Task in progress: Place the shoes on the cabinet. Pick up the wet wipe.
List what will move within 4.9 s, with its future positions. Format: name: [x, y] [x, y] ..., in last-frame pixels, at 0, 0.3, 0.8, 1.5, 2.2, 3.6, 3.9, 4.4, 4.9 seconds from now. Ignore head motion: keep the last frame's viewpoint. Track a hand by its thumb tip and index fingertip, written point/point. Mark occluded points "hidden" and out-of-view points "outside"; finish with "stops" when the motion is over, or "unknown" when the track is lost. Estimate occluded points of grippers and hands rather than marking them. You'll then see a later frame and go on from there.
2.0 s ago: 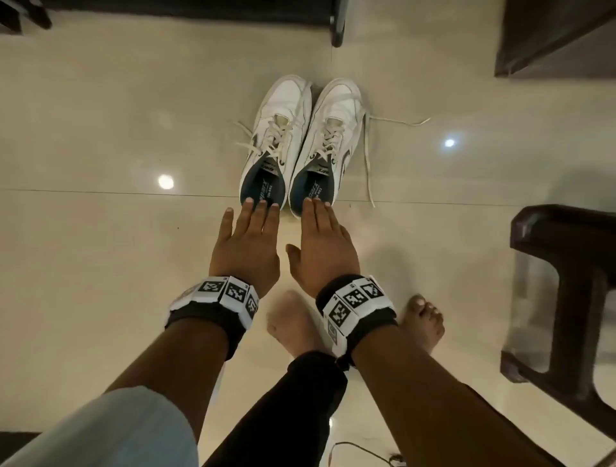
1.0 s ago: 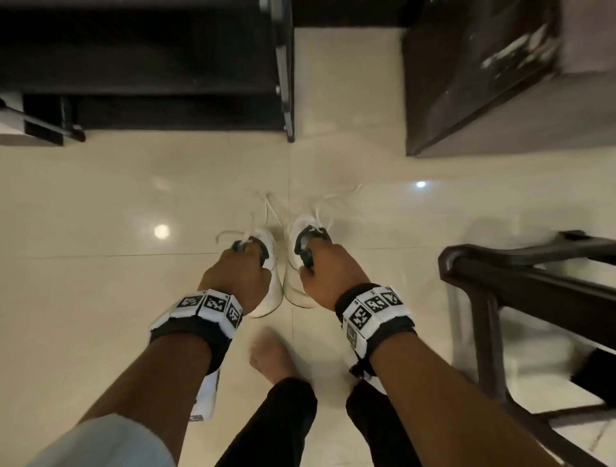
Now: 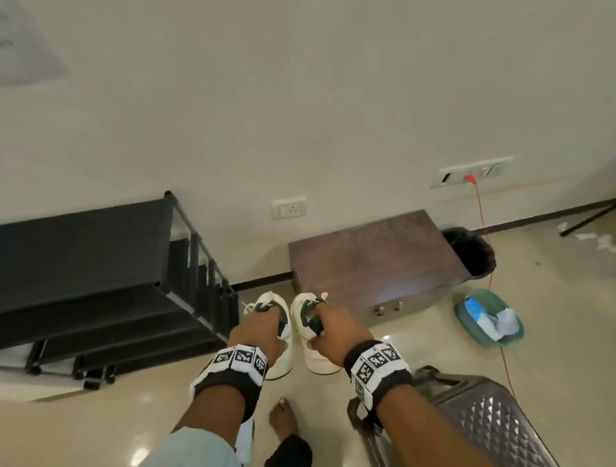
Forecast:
white sneaker: [277, 332] [298, 284] [322, 236] [365, 227] [359, 256] [360, 262] stops
white sneaker: [314, 330] [331, 282] [352, 234] [394, 218] [397, 244] [396, 249] stops
left hand: [286, 336]/[281, 319] [312, 284]/[308, 272] [340, 244]/[336, 236] [388, 233]/[381, 230] [387, 284]/[384, 277] [476, 276]/[472, 271] [489, 295]/[487, 292] [486, 309]/[486, 307] [479, 321]/[474, 315]
right hand: [309, 339]/[309, 320] [329, 282]/[330, 267] [352, 231]/[357, 224] [400, 223]/[400, 220] [407, 272]/[411, 264] [477, 277]/[477, 277] [491, 294]/[489, 294] [488, 316]/[490, 317] [488, 331]/[492, 332]

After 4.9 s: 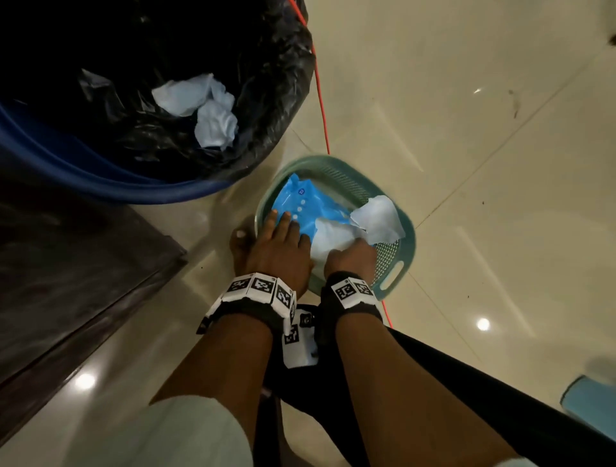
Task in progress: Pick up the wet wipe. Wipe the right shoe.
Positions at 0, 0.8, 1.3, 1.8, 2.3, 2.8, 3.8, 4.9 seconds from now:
white wet wipe: [333, 239] [332, 236] [346, 228] [145, 466] hidden hidden hidden hidden
left hand: [313, 256]/[303, 228] [303, 265]/[299, 232] [301, 246]/[300, 204] unknown
right hand: [341, 251]/[352, 241] [339, 241]/[336, 248] [343, 234]/[365, 210] unknown

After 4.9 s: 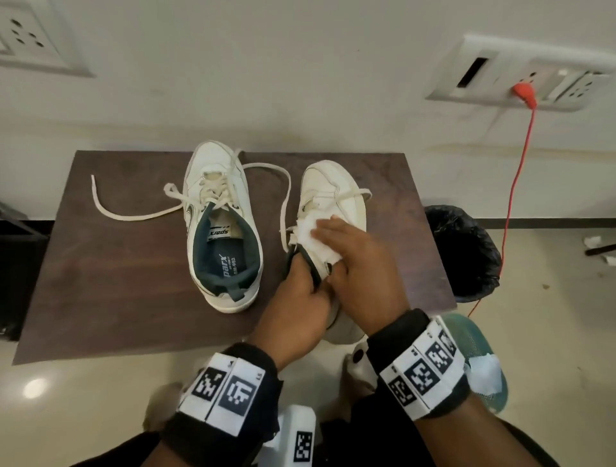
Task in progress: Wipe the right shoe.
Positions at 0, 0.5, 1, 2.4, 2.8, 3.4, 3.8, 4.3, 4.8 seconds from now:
white sneaker: [332, 241] [317, 238] [314, 239] [320, 241] [314, 238] [316, 238] [319, 235] [318, 227] [319, 224]
white wet wipe: [316, 236] [294, 256] [297, 270] [343, 245] [326, 268] [332, 255] [329, 298] [327, 289] [330, 262]
left hand: [340, 271]/[333, 234] [300, 268]/[311, 233] [286, 276]/[310, 242] [298, 256]/[307, 245] [294, 252]/[290, 277] [304, 304]/[299, 296] [306, 302]/[306, 284] [313, 293]/[315, 269] [315, 292]/[314, 268]
right hand: [341, 259]/[312, 229] [319, 261]/[292, 252] [321, 276]/[294, 271] [362, 246]/[336, 231] [346, 278]/[323, 260] [350, 269]/[329, 247] [351, 313]/[328, 288] [349, 306]/[331, 284] [342, 280]/[327, 246]

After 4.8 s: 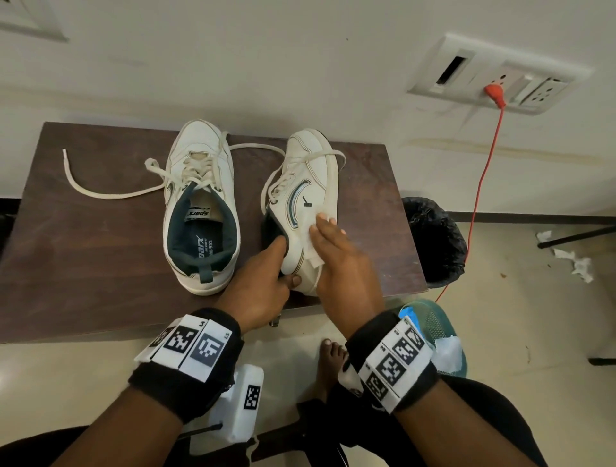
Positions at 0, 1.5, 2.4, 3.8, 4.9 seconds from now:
white sneaker: [304, 210] [310, 213] [312, 213] [335, 197] [335, 198]
white wet wipe: [315, 246] [306, 277] [342, 264] [363, 252] [372, 240]
left hand: [299, 274]/[299, 251] [308, 281]/[324, 259] [311, 300]/[317, 254] [326, 207]/[333, 187] [328, 202]/[341, 204]
right hand: [326, 263]/[312, 231] [330, 308]/[310, 274] [356, 294]/[340, 261] [381, 291]/[362, 240] [388, 264]/[371, 225]

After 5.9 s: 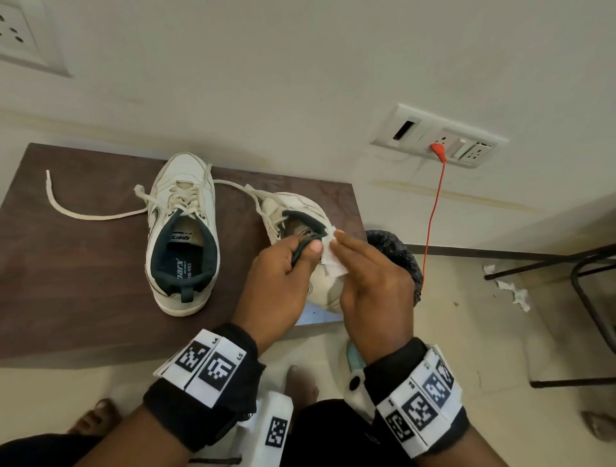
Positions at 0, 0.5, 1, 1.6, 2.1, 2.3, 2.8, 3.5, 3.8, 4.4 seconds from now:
white sneaker: [306, 241] [315, 239] [316, 244] [311, 236] [309, 241] [309, 241] [317, 236] [308, 237] [356, 271] [313, 314]
white wet wipe: [332, 255] [321, 280] [304, 323] [312, 278] [336, 262] [343, 260] [325, 300] [372, 253] [396, 240] [332, 252]
left hand: [317, 239]/[325, 253] [314, 234]/[324, 252] [314, 230]/[319, 251] [299, 216]/[309, 239] [303, 219]/[312, 241] [300, 221]/[314, 238] [307, 219]/[320, 227] [350, 263]/[355, 219] [383, 260]/[391, 235] [320, 253]/[337, 256]
right hand: [352, 268]/[332, 242] [327, 286]/[315, 274] [314, 302]/[303, 297] [336, 271]/[317, 255] [360, 268]/[338, 251] [363, 270]/[341, 249] [351, 312]/[326, 287] [393, 266]/[377, 240] [415, 251]/[403, 227] [348, 255]/[329, 241]

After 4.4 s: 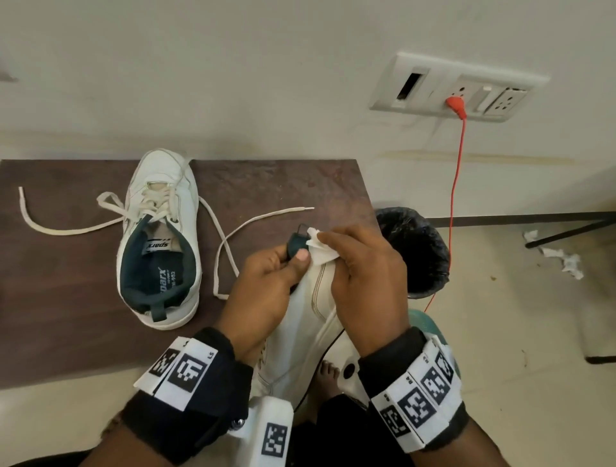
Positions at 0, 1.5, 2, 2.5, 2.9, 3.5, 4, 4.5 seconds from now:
white sneaker: [303, 323] [299, 321] [305, 313] [302, 309] [296, 311] [296, 333] [293, 331] [287, 311]
white wet wipe: [321, 247] [310, 296] [341, 242] [340, 235] [319, 267] [321, 258] [316, 323] [301, 249]
left hand: [307, 250]/[328, 251] [288, 247]/[309, 250] [289, 251]/[310, 253] [282, 240]/[301, 243] [269, 232]/[291, 235] [292, 253]/[295, 236] [282, 252]/[298, 245] [255, 230]/[278, 223]
right hand: [339, 250]/[317, 234] [332, 289]/[306, 279] [358, 245]/[335, 230] [357, 240]/[337, 229] [339, 267]/[317, 255] [329, 267]/[317, 255] [327, 324]/[305, 314] [308, 252]/[294, 246]

